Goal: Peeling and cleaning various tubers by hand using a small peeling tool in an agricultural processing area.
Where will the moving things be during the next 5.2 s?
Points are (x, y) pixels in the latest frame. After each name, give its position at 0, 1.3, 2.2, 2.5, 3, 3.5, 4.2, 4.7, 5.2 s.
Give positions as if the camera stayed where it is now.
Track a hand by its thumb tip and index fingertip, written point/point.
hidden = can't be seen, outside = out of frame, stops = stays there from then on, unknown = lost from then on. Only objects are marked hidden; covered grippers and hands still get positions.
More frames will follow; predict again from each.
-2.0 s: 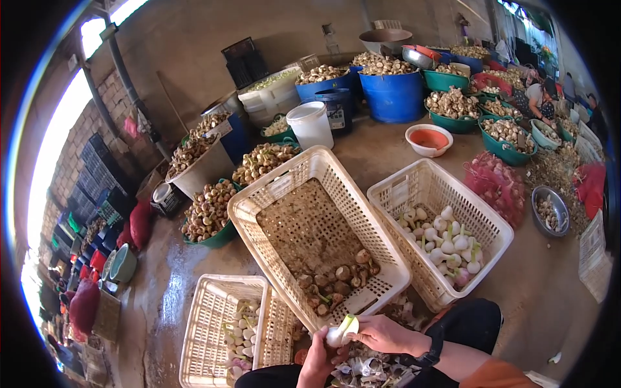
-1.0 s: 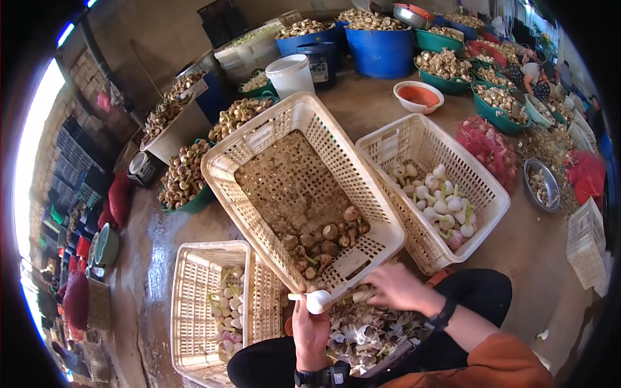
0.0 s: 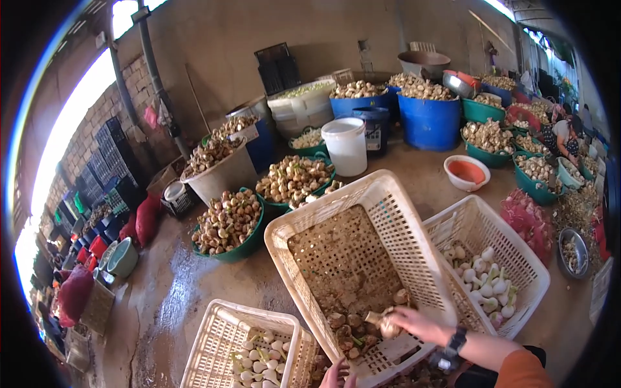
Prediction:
large garlic bulb: (389, 325) outside outside outside outside hidden hidden hidden hidden
large garlic bulb with thick stem: (402, 296) (402, 296) (402, 296) (402, 296) (402, 296) (404, 295) (391, 352) outside outside
left hand: (356, 376)/(343, 360) outside/(383, 370) outside/(378, 377) outside/(385, 374) (344, 383)/(357, 372) (397, 374)/(396, 365) (397, 370)/(367, 354) outside/(406, 376) outside/(401, 376)
right hand: (388, 322)/(386, 317) outside/(410, 382) outside/(399, 387) (426, 367)/(414, 370) outside/(419, 382) (392, 317)/(389, 314) (395, 347)/(387, 338) (418, 380)/(412, 374) (415, 376)/(410, 368)

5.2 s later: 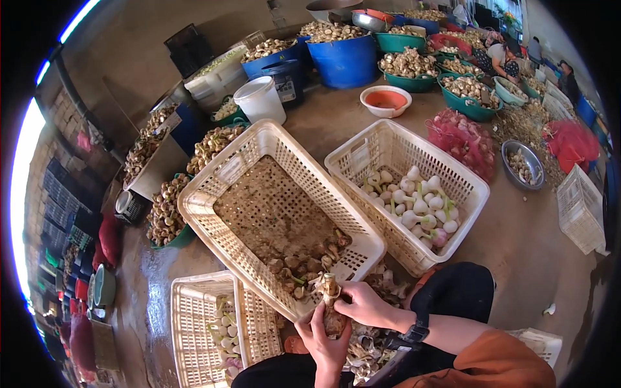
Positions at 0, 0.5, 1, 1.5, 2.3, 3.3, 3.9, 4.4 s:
large garlic bulb with thick stem: (333, 317) (314, 318) (302, 317) (321, 336) (306, 329) (336, 254) hidden hidden
garlic bulb with long green stem: hidden hidden hidden hidden hidden hidden (309, 258) (326, 306)
left hand: (345, 322)/(318, 305) (310, 326)/(290, 305) (288, 314)/(291, 303) (289, 325)/(311, 310) (290, 319)/(295, 308) (334, 264)/(315, 248) (311, 312)/(305, 303) (347, 316)/(316, 297)
right hand: (332, 303)/(328, 295) (320, 311)/(324, 313) (331, 310)/(328, 308) (338, 320)/(332, 315) (352, 280)/(348, 289) (364, 349)/(356, 348) (309, 265)/(308, 259) (325, 296)/(320, 293)

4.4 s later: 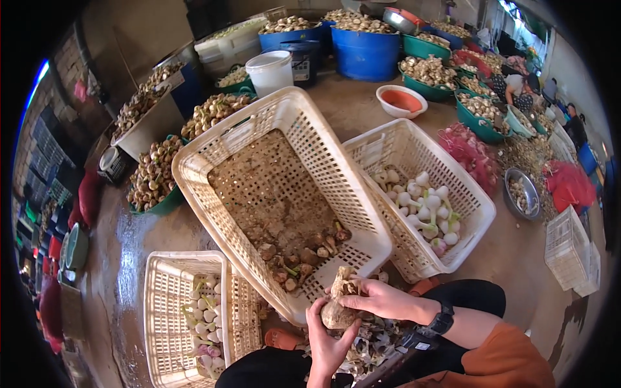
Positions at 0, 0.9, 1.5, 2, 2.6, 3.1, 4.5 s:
garlic bulb with long green stem: (338, 310) (343, 326) (322, 327) (343, 331) (296, 320) hidden hidden
large round garlic bulb: hidden hidden hidden (313, 257) (313, 257) (309, 260) (344, 320)
left hand: (358, 323)/(325, 299) (355, 333)/(332, 314) (332, 325)/(307, 310) (339, 338)/(337, 310) (273, 316)/(282, 303) (225, 326)/(203, 318) (361, 326)/(330, 308)
right hand: (342, 300)/(331, 295) (352, 312)/(350, 310) (343, 318)/(336, 312) (364, 288)/(352, 293) (353, 334)/(360, 328) (310, 265)/(305, 262) (356, 312)/(344, 305)

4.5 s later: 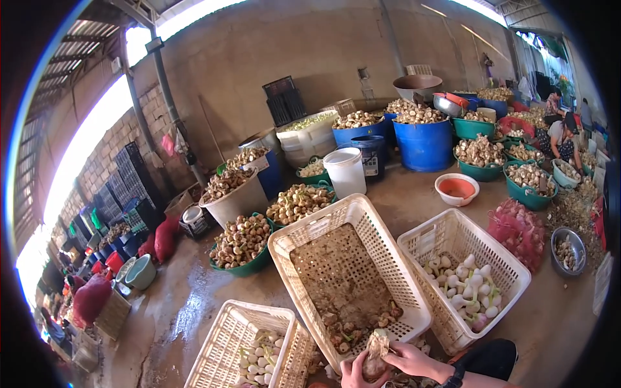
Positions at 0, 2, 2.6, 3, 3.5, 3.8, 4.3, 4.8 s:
large round garlic bulb: (375, 365) (342, 373) (344, 367) (354, 352) (353, 359) (354, 362) (354, 372) hidden
left hand: (388, 372)/(365, 353) (331, 362)/(340, 357) (334, 359)/(345, 352) (337, 355)/(350, 348) (334, 359)/(353, 353) (338, 363)/(352, 357) (336, 363)/(352, 359) (362, 359)/(362, 353)
right hand: (384, 358)/(377, 353) (415, 347)/(412, 346) (364, 371)/(368, 363) (366, 364)/(367, 339) (370, 367)/(375, 353) (370, 367)/(375, 360) (383, 354)/(388, 351) (383, 317)/(380, 317)

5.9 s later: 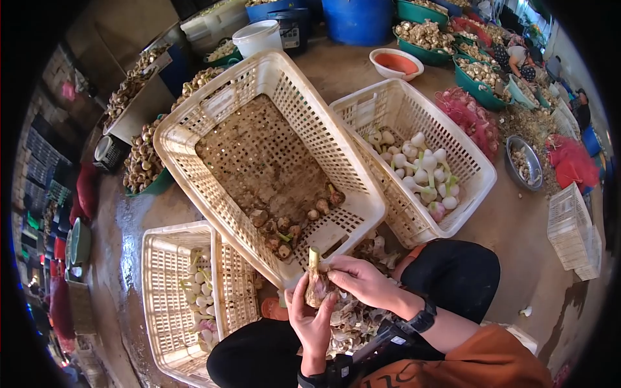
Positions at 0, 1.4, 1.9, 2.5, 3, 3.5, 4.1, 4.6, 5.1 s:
small garlic bulb with slender stem: (317, 287) (309, 299) (297, 292) (269, 284) hidden hidden hidden hidden hidden
small garlic bulb: (322, 206) (322, 206) (322, 206) (322, 206) (312, 217) (326, 281) (323, 293) (313, 291) (310, 285)
left hand: (337, 294)/(306, 272) (306, 299)/(294, 287) (277, 294)/(282, 278) (250, 288)/(254, 274) (295, 283)/(273, 256) (338, 292)/(314, 268) (334, 300)/(295, 269) (294, 293)/(310, 280) (292, 291)/(293, 276)
right hand: (329, 275)/(323, 277) (322, 283)/(312, 284) (349, 228)/(342, 239) (291, 302)/(287, 294) (316, 215)/(314, 205) (329, 274)/(327, 268) (332, 269)/(318, 271) (326, 284)/(318, 277) (335, 254)/(325, 261)

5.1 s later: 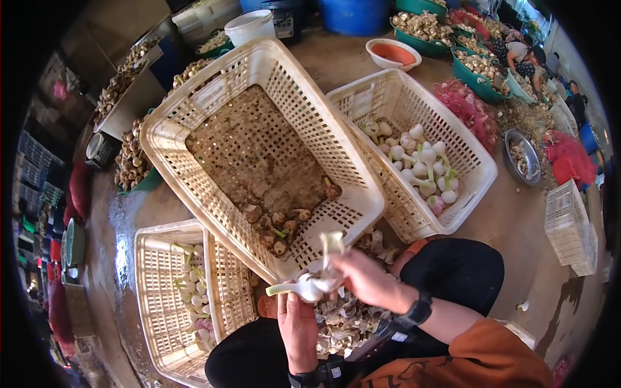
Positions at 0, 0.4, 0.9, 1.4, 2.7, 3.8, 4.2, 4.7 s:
small garlic bulb: (308, 288) (284, 294) hidden hidden hidden hidden hidden hidden
garlic bulb with green stem: hidden hidden (283, 224) (290, 280) (307, 293) (338, 221) hidden hidden
small brownish garlic bulb: hidden hidden hidden hidden hidden hidden (305, 219) (299, 269)
left hand: (289, 294)/(289, 278) (267, 295)/(276, 282) (210, 304)/(195, 291) (313, 290)/(284, 265) (302, 293)/(296, 278) (331, 234)/(309, 211) (306, 284)/(303, 273) (314, 283)/(293, 262)
right hand: (333, 255)/(323, 263) (301, 297)/(296, 284) (283, 234)/(284, 227) (298, 264)/(293, 256) (322, 287)/(311, 276) (342, 320)/(337, 311) (316, 217)/(314, 215) (302, 257)/(296, 247)

